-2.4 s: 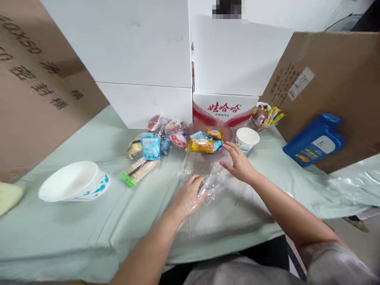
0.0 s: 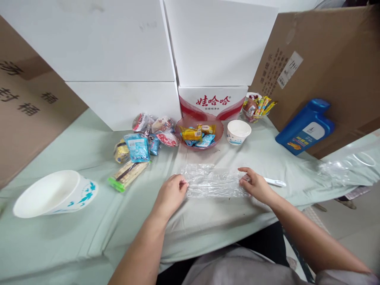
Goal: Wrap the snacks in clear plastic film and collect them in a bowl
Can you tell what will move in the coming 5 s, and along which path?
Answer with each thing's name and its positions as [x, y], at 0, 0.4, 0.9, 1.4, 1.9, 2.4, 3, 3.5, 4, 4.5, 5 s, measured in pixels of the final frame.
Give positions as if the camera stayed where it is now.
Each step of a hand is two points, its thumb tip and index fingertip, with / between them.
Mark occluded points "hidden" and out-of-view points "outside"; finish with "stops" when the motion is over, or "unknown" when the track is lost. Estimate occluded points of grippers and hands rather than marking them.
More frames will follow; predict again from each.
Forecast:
clear plastic film sheet: [214, 182] [217, 186] [222, 182] [212, 187] [207, 190] [211, 200] [213, 194] [214, 195] [232, 197] [227, 196] [226, 197]
left hand: [185, 184]/[185, 187] [185, 187]/[185, 184] [188, 195]/[190, 192] [183, 194]/[182, 184] [176, 199]/[169, 184] [186, 225]/[189, 212] [179, 192]/[178, 191] [203, 199]/[204, 193] [228, 233]/[236, 214] [228, 231]/[233, 213] [218, 211]/[229, 210]
right hand: [240, 181]/[237, 171] [242, 172]/[243, 167] [245, 164]/[251, 163] [229, 215]/[222, 192] [228, 214]/[223, 191] [249, 213]/[242, 214] [242, 182]/[241, 184] [244, 214]/[237, 199] [256, 208]/[246, 208] [220, 179]/[218, 170] [219, 180]/[219, 172]

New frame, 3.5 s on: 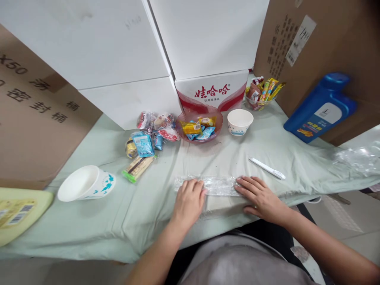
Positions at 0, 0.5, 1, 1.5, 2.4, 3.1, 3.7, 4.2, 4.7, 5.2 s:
clear plastic film sheet: [214, 186] [229, 187] [227, 187] [226, 188] [214, 172] [228, 130] hidden hidden hidden hidden
clear plastic film sheet: hidden hidden hidden hidden hidden hidden hidden [159, 113] [219, 163] [220, 164]
brown and black snack packet: [163, 120] [163, 120] [163, 120] [163, 120] [163, 120] [163, 120] [163, 120] [160, 113] [219, 164] [219, 164]
white pen-shaped cutter: [267, 169] [267, 169] [267, 169] [267, 169] [267, 169] [267, 169] hidden hidden hidden [228, 162]
left hand: [203, 189]/[204, 183] [227, 221]/[235, 204] [226, 219]/[232, 203] [217, 201]/[228, 199] [211, 171]/[212, 166] [209, 172]/[209, 172] [212, 174]/[211, 171] [210, 170]/[209, 165] [214, 174]/[220, 161] [213, 173]/[214, 155]
right hand: [244, 204]/[236, 189] [251, 199]/[240, 198] [221, 170]/[219, 162] [220, 171]/[219, 163] [220, 179]/[216, 178] [231, 134]/[226, 134] [176, 123]/[172, 108] [163, 117]/[166, 110] [225, 157]/[230, 160] [236, 166]/[230, 161]

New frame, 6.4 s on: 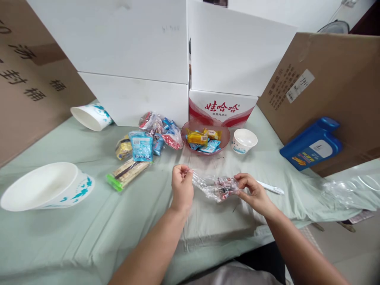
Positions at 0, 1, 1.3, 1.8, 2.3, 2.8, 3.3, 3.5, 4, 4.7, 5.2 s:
clear plastic film sheet: [209, 186] [225, 181] [226, 189] [225, 186] [224, 183] [216, 191] [211, 204] [219, 207] [229, 212] [233, 215] [230, 216]
brown and black snack packet: [222, 188] [231, 179] [235, 180] [238, 170] [239, 137] [210, 136] stops
left hand: [192, 170]/[188, 170] [219, 204]/[224, 211] [219, 224]/[221, 225] [215, 206]/[217, 196] [216, 206]/[218, 192] [203, 211]/[202, 202] [225, 218]/[225, 191] [224, 222]/[226, 192] [224, 239]/[233, 204] [225, 239]/[234, 205] [224, 240]/[235, 207]
right hand: [236, 191]/[240, 190] [236, 184]/[236, 173] [249, 179]/[246, 174] [241, 173]/[238, 166] [243, 130]/[238, 131] [235, 213]/[229, 200] [250, 214]/[245, 220] [274, 215]/[270, 220] [238, 171]/[238, 167] [240, 168]/[237, 163] [232, 186]/[234, 176]

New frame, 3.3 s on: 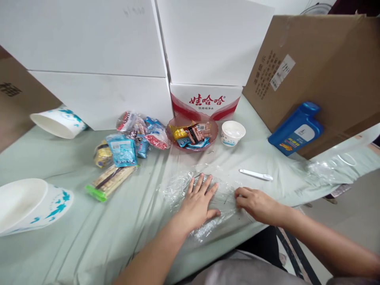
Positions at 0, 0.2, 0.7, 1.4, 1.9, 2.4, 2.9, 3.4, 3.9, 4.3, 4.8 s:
clear plastic film sheet: [205, 199] [213, 202] [223, 205] [226, 207] [223, 209] [222, 208] [219, 207] [214, 201] [213, 190] [219, 189] [211, 197]
left hand: [219, 212]/[218, 185] [219, 215]/[218, 186] [220, 231]/[226, 196] [220, 231]/[227, 198] [220, 232]/[228, 200] [220, 232]/[229, 200] [219, 232]/[228, 200] [217, 223]/[223, 192] [224, 239]/[216, 224] [207, 230]/[215, 233] [188, 187]/[187, 184]
right hand: [243, 203]/[238, 211] [265, 201]/[262, 206] [228, 164]/[229, 160] [230, 160]/[227, 156] [223, 180]/[224, 170] [230, 178]/[229, 172] [236, 162]/[235, 155] [243, 199]/[235, 201] [260, 225]/[246, 205] [264, 209]/[258, 210] [240, 181]/[237, 179]

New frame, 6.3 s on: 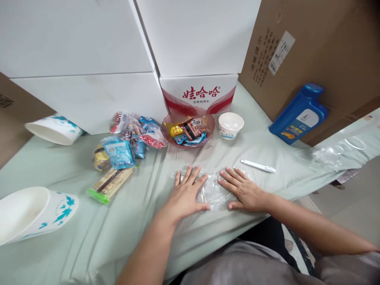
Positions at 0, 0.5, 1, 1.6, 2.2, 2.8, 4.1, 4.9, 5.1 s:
clear plastic film sheet: [213, 190] [219, 192] [222, 183] [221, 181] [233, 193] [225, 184] [223, 180] [215, 174] [214, 174]
left hand: [206, 206]/[206, 176] [198, 216]/[197, 208] [190, 178]/[192, 178] [201, 179]/[206, 176] [213, 194]/[218, 186] [216, 216]/[228, 209] [211, 195]/[221, 195] [212, 196]/[219, 196] [211, 190]/[216, 191]
right hand: [228, 209]/[219, 180] [253, 205]/[247, 202] [255, 178]/[252, 178] [239, 196]/[235, 176] [269, 211]/[259, 209] [222, 170]/[219, 169] [233, 195]/[226, 193] [223, 180]/[215, 176] [220, 187]/[210, 178]

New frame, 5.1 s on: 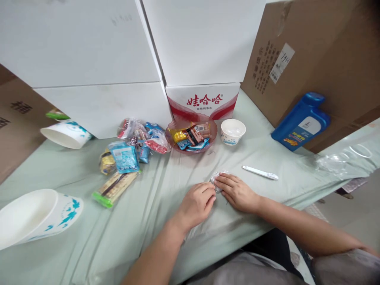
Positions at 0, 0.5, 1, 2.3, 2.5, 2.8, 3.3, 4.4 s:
clear plastic film sheet: [216, 180] [228, 127] hidden hidden hidden hidden hidden hidden
red and white snack packet in film: [158, 145] [158, 145] [158, 145] [219, 181] [217, 181] [217, 181] [217, 182] [220, 185]
white pen-shaped cutter: [260, 173] [260, 173] [260, 173] [248, 170] [223, 183] [243, 171] [264, 176] [264, 176]
left hand: [212, 197]/[217, 198] [212, 197]/[215, 199] [216, 202]/[215, 200] [211, 195]/[218, 188] [207, 192]/[213, 177] [209, 192]/[209, 171] [199, 188]/[205, 173] [207, 189]/[207, 178]
right hand: [221, 194]/[212, 185] [232, 130]/[228, 126] [194, 128]/[197, 120] [252, 171]/[247, 168] [231, 186]/[222, 180] [250, 173]/[244, 170] [230, 174]/[225, 174] [232, 184]/[228, 175]

